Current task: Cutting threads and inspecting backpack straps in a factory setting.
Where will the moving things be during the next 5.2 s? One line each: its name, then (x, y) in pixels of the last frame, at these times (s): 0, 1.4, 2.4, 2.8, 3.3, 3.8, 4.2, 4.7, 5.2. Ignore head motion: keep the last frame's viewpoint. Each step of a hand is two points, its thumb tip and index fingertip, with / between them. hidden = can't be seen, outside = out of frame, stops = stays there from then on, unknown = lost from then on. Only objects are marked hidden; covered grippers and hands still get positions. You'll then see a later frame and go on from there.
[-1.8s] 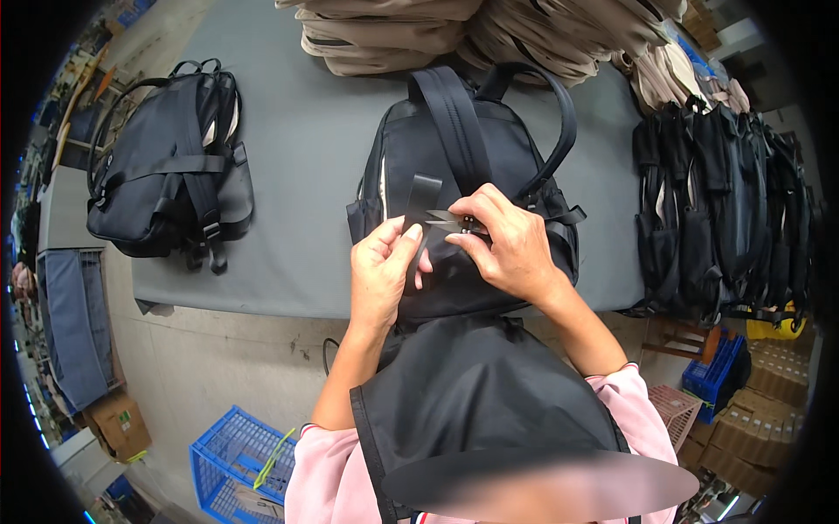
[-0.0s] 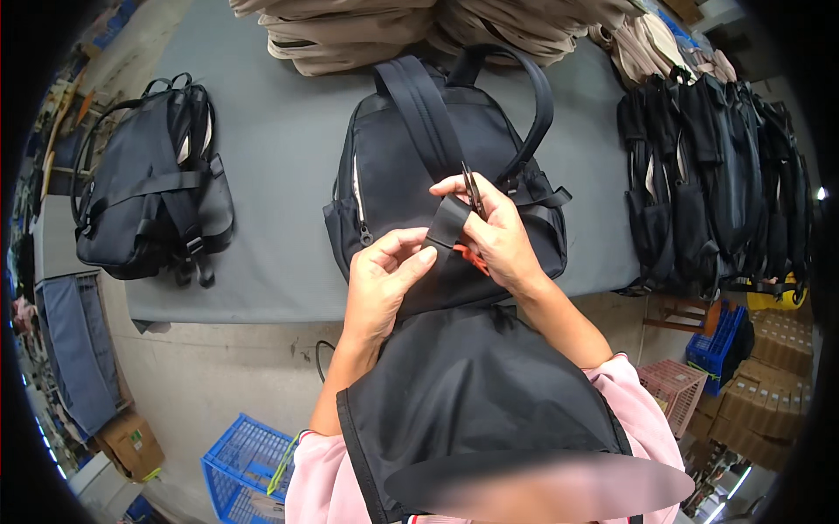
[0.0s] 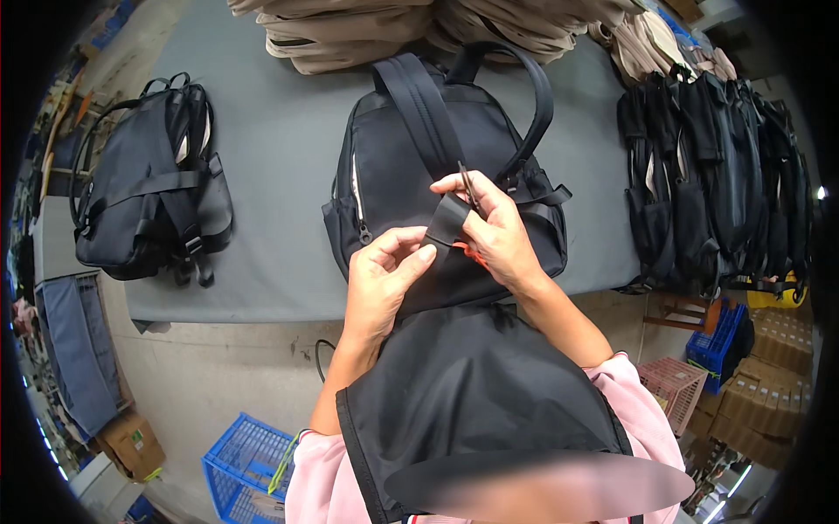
thread snips with orange cord: (471, 193) (435, 313) (534, 298) (549, 302) (526, 286) (525, 285) (535, 277) (506, 274) (515, 273)
black backpack: (448, 183) (446, 198) (489, 198) (479, 189) (475, 189) (467, 189) stops
left hand: (428, 248)/(430, 228) (379, 288)/(384, 257) (501, 238)/(499, 250) (491, 238)/(481, 250) (490, 252)/(477, 212) (481, 275)/(483, 255) (476, 279)/(476, 275) stops
right hand: (456, 216)/(436, 191) (448, 312)/(436, 294) (512, 291)/(527, 281) (532, 295)/(530, 265) (523, 277)/(514, 261) (501, 279)/(509, 266) (527, 293)/(535, 263) (527, 281)/(523, 266) (529, 280)/(524, 262)

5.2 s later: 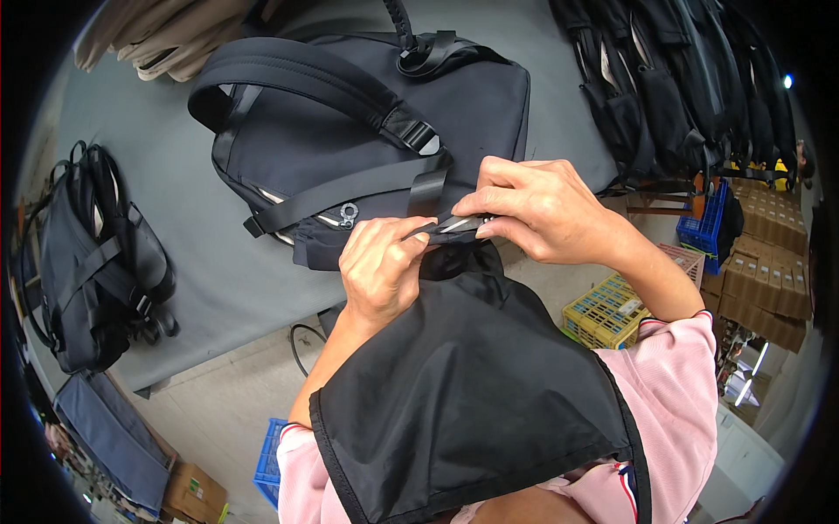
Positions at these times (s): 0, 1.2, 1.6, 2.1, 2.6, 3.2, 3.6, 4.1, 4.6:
thread snips with orange cord: (468, 224) (500, 212) (496, 166) (491, 126) (502, 137) (500, 145) (502, 153) (474, 132) (502, 121)
black backpack: (375, 144) (370, 140) (362, 141) (347, 144) (359, 125) (352, 128) stops
left hand: (426, 235)/(419, 237) (404, 243)/(401, 247) (360, 254)/(360, 225) (467, 96)/(457, 81) (463, 87)/(447, 102) (454, 127)/(445, 101) (436, 132)/(431, 111) (441, 138)/(432, 125) (432, 134)/(412, 118)
right hand: (488, 228)/(475, 208) (485, 213)/(468, 201) (492, 110)/(500, 112) (459, 132)/(474, 122) (461, 168)/(461, 137) (457, 169)/(465, 142) (469, 167)/(470, 117) (463, 141)/(469, 132) (481, 137)/(480, 122)

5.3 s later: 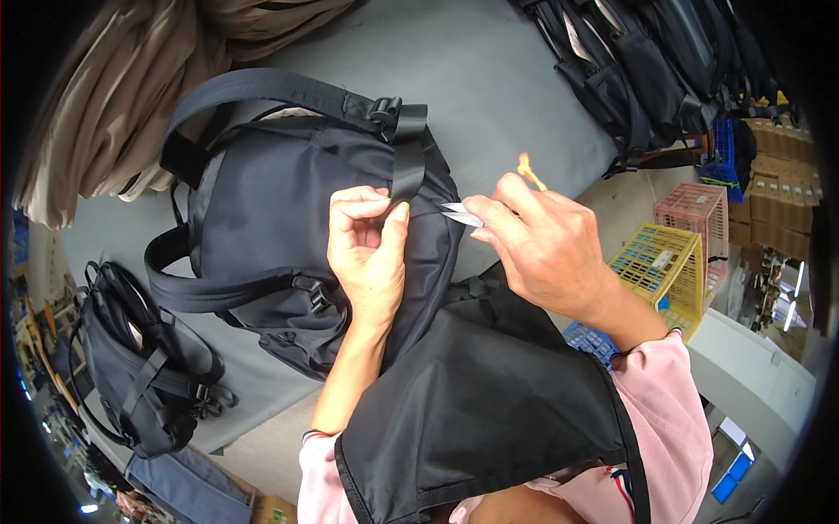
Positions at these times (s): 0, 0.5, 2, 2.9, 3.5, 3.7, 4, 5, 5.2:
thread snips with orange cord: (469, 216) (479, 207) (454, 233) (458, 279) (458, 287) (454, 277) (458, 276) (436, 240) (456, 218)
black backpack: (315, 236) (311, 239) (296, 328) (301, 320) (297, 321) (295, 319) (298, 314) (294, 325) (292, 321)
left hand: (406, 212)/(384, 206) (408, 210)/(383, 205) (440, 309)/(385, 293) (415, 298)/(393, 322) (420, 303)/(407, 318) (423, 300)/(416, 306) (412, 298)/(408, 307) (455, 330)/(418, 323) (432, 317)/(404, 300)
right hand: (484, 232)/(478, 205) (495, 225)/(488, 202) (414, 271)/(407, 245) (458, 287)/(452, 266) (458, 290)/(453, 274) (459, 284)/(451, 268) (462, 282)/(453, 267) (403, 271)/(388, 263) (427, 240)/(410, 250)

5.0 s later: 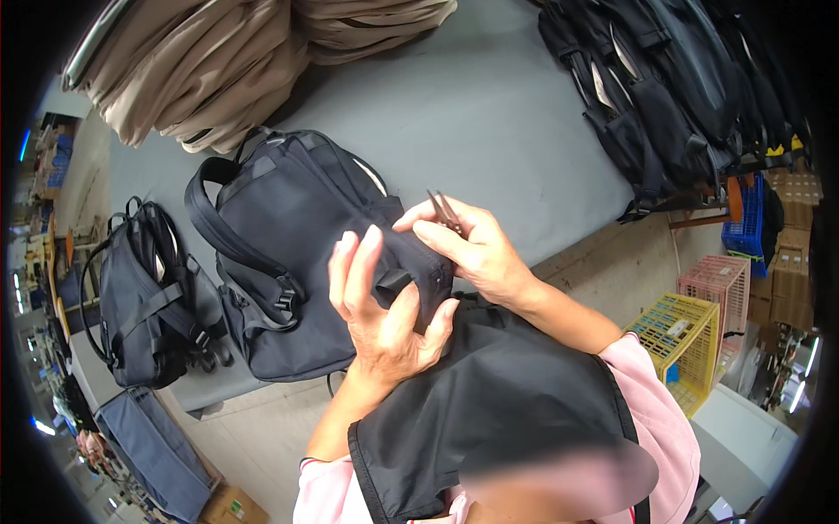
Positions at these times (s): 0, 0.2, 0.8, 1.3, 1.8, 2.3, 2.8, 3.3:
thread snips with orange cord: (446, 215) (466, 204) (441, 246) (450, 245) (492, 231) (462, 243) (523, 175) (503, 188)
black backpack: (315, 255) (313, 256) (303, 255) (306, 253) (298, 259) (323, 247) (330, 221) (318, 225)
left hand: (449, 295)/(418, 281) (431, 282)/(411, 265) (413, 277)/(412, 253) (418, 276)/(413, 256) (430, 230)/(405, 188) (403, 115)/(372, 111) (481, 161)/(479, 156) (454, 195)/(462, 195)
right hand: (414, 232)/(404, 228) (439, 218)/(425, 225) (443, 257)/(440, 237) (448, 256)/(446, 234) (443, 232)/(444, 213) (437, 254)/(454, 253) (498, 166)/(502, 147) (484, 189)/(495, 166)

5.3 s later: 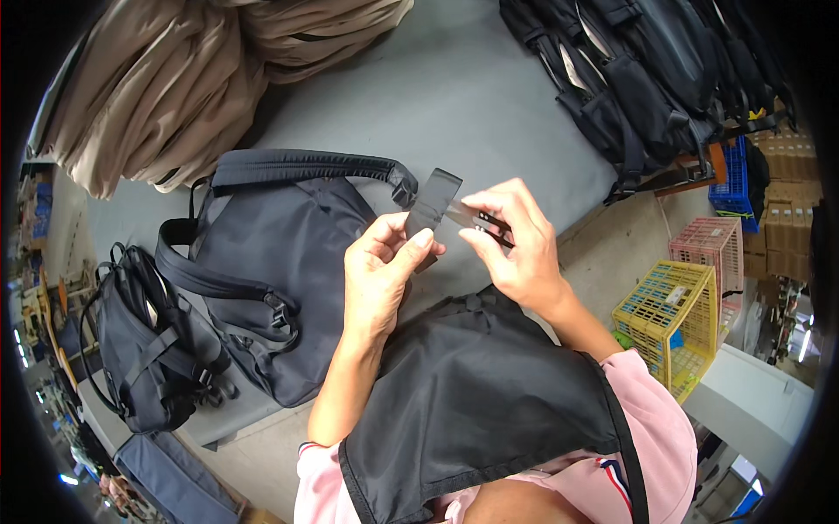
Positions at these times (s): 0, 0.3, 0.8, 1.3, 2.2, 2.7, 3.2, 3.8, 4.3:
thread snips with orange cord: (480, 221) (474, 234) (491, 225) (479, 237) (381, 165) (266, 89) hidden hidden hidden
black backpack: (288, 269) (290, 269) (291, 266) (293, 268) (293, 268) (246, 298) (293, 271) (210, 238) outside
left hand: (430, 233)/(430, 221) (430, 234)/(428, 222) (432, 235)/(431, 225) (434, 235)/(433, 225) (247, 299)/(221, 297) (150, 341)/(136, 311) (203, 275)/(174, 257) (151, 317)/(141, 299) unknown
right hand: (462, 228)/(468, 199) (475, 241)/(472, 216) (481, 232)/(479, 211) (472, 245)/(476, 223) (368, 179)/(368, 166) (248, 117)/(265, 130) (328, 163)/(348, 142) (257, 187)/(268, 116) unknown

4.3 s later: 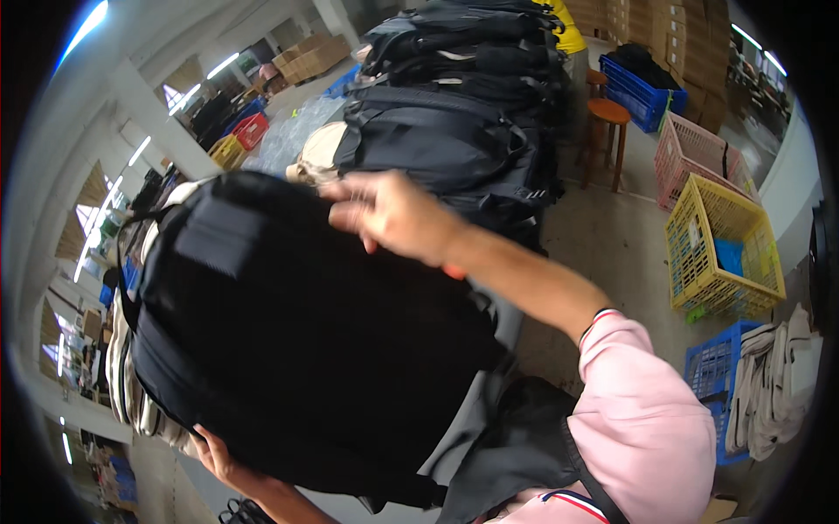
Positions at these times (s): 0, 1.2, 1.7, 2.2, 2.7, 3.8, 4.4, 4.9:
thread snips with orange cord: hidden hidden hidden hidden (352, 362) (318, 368) (307, 382) (306, 398)
black backpack: (302, 334) (446, 154) (448, 147) (440, 121) stops
black backpack: outside outside outside outside outside (392, 438) (364, 448) (367, 453)
left hand: (199, 427)/(193, 413) (383, 192)/(384, 196) (338, 317)/(338, 313) outside outside (303, 407)/(291, 393) (285, 399)/(295, 397) (287, 411)/(295, 408)
right hand: (332, 212)/(326, 197) (531, 133)/(525, 121) (530, 79)/(524, 68) (461, 70)/(448, 68) (345, 368)/(335, 375) (324, 381)/(325, 378) (301, 396)/(301, 394) (303, 401)/(309, 400)

